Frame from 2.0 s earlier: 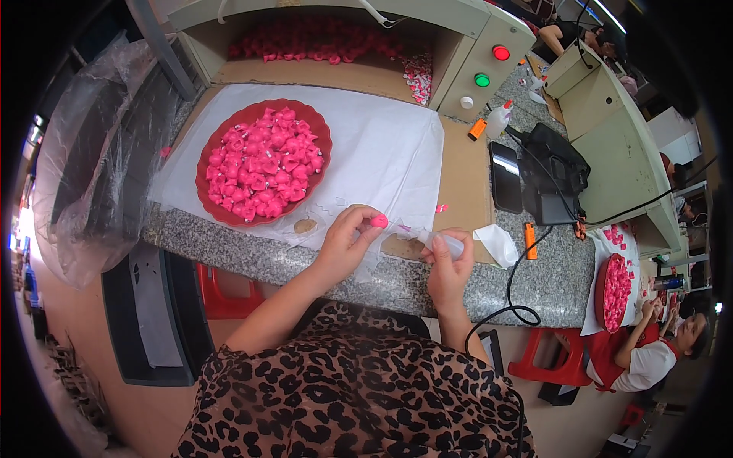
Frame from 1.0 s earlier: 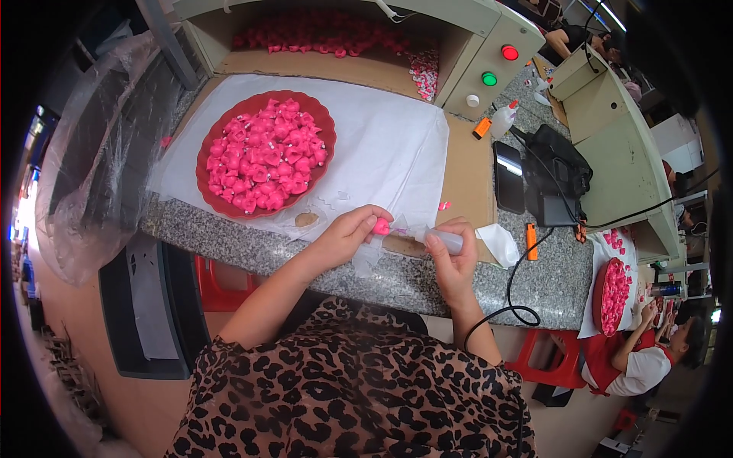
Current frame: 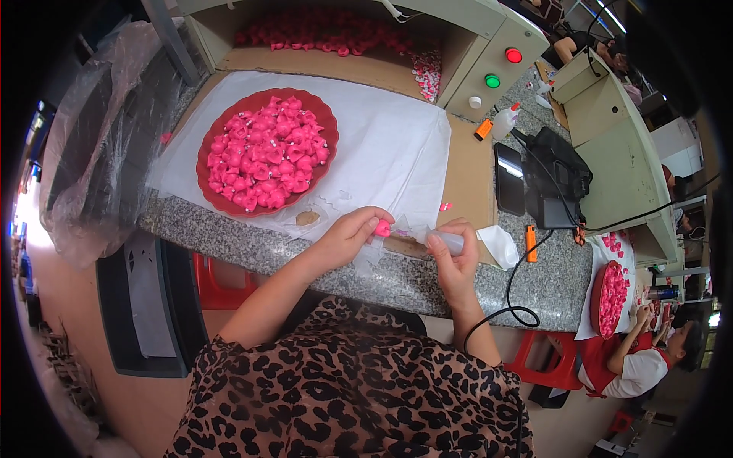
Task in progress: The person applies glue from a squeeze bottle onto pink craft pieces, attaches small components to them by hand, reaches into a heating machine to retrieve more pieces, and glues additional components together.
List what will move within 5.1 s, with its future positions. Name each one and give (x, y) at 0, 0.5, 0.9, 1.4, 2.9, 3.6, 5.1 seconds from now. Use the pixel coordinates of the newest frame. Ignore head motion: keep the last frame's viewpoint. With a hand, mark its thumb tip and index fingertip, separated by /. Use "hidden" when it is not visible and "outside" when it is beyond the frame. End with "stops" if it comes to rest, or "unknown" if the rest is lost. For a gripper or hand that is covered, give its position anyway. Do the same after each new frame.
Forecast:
translucent glue squeeze bottle with needle tip: (446, 242) (443, 245) (442, 247) (438, 247) (467, 233) (468, 218) (425, 244)
tiny pink component: (443, 207) (443, 207) (443, 207) (443, 207) (443, 207) (443, 207) (399, 228)
left hand: (380, 223)/(392, 225) (381, 222)/(390, 223) (380, 222)/(388, 221) (381, 232)/(381, 220) (394, 233)/(388, 218) stops

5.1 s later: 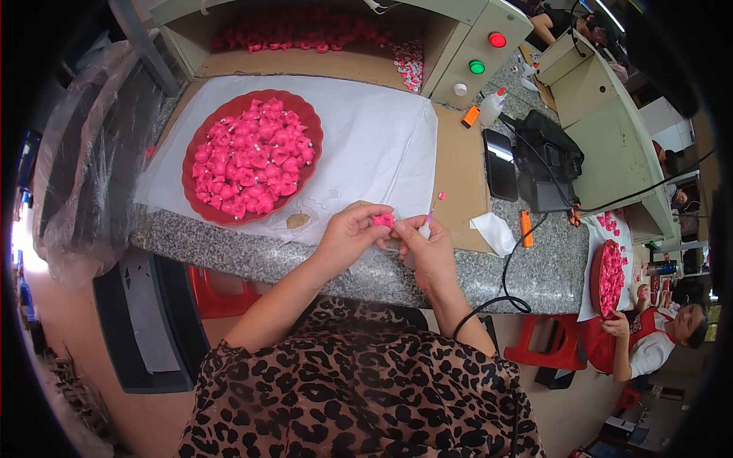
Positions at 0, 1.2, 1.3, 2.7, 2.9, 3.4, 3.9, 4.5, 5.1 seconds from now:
translucent glue squeeze bottle with needle tip: (419, 237) (407, 256) (407, 256) (405, 259) (405, 259) (408, 256) (409, 261) (409, 262) (435, 256)
pink plastic toy figure: (383, 220) (390, 229) (390, 229) hidden hidden (395, 229) (389, 231) (383, 233) hidden
left hand: (390, 232)/(395, 213) (394, 233)/(403, 238) (394, 233)/(403, 238) (395, 229)/(403, 238) (394, 227)/(404, 238) (398, 232)/(404, 228) (382, 231)/(397, 236) (370, 227)/(391, 236) (286, 167)/(284, 140)
right hand: (404, 223)/(401, 226) (403, 233)/(391, 234) (403, 233)/(391, 234) (406, 231)/(395, 236) (405, 230)/(400, 239) (412, 223)/(403, 236) (406, 229)/(403, 243) (403, 234)/(403, 247) (433, 227)/(435, 238)

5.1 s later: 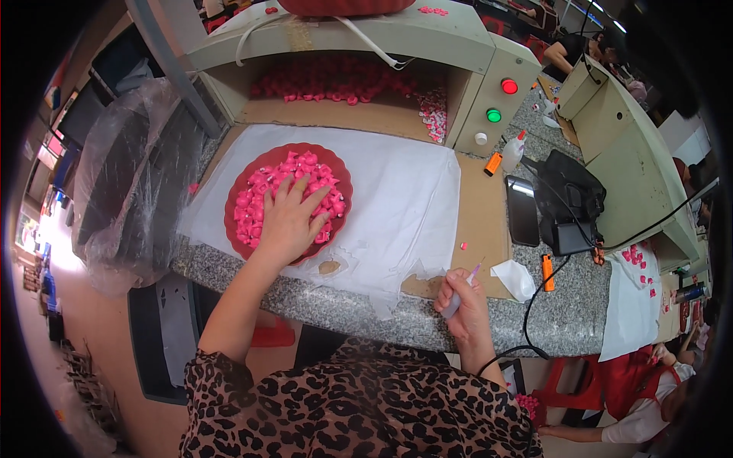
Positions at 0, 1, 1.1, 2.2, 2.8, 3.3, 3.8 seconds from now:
translucent glue squeeze bottle with needle tip: (455, 301) (489, 289) (490, 286) (492, 288) (491, 278) (491, 275) (496, 279)
handful of tiny pink and white components: (434, 118) (439, 119) (439, 119) hidden (482, 226) (474, 267) (473, 247)
left hand: (321, 215)/(319, 190) (442, 151)/(428, 115) (441, 150)/(429, 114) (427, 92)/(420, 93) (489, 229)/(481, 233) (492, 243)/(491, 240) (423, 130)/(424, 129)
right hand: (454, 274)/(456, 284) (484, 267)/(486, 275) (484, 267)/(486, 275) (486, 272)/(488, 279) (491, 254)/(483, 250) (491, 253)/(483, 246) (498, 255)/(491, 256)

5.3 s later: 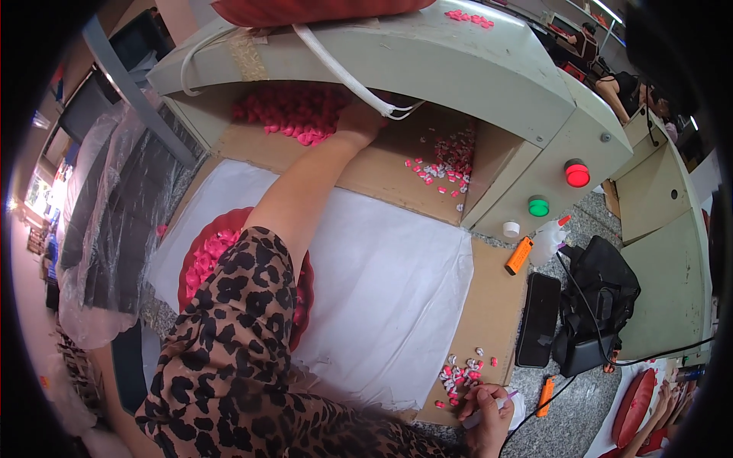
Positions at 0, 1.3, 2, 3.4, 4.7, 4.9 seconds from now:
translucent glue squeeze bottle with needle tip: (481, 413) (471, 393) (424, 412) (425, 414) (411, 420) (410, 420)
pink plastic toy figure: hidden hidden (371, 392) (364, 392) (365, 373) (364, 373)
left hand: (381, 117)/(376, 107) (374, 356)/(368, 319) (367, 397)/(373, 382) (364, 408)/(371, 392) (369, 384)/(368, 375) (369, 384)/(367, 375)
right hand: (485, 392)/(477, 392) (472, 392)/(479, 369) (436, 408)/(425, 397) (426, 421)/(428, 401) (400, 416)/(412, 413) unknown

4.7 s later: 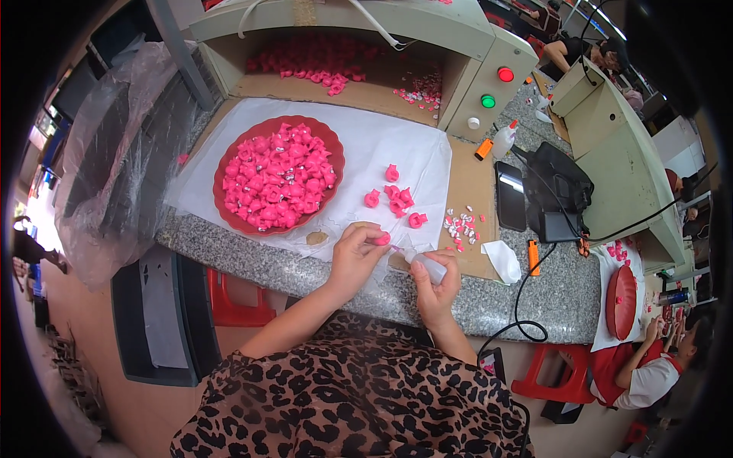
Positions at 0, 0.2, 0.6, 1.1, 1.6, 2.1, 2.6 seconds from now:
translucent glue squeeze bottle with needle tip: (428, 268) (428, 268) (428, 267) (428, 268) (433, 265) (449, 257) (447, 260)

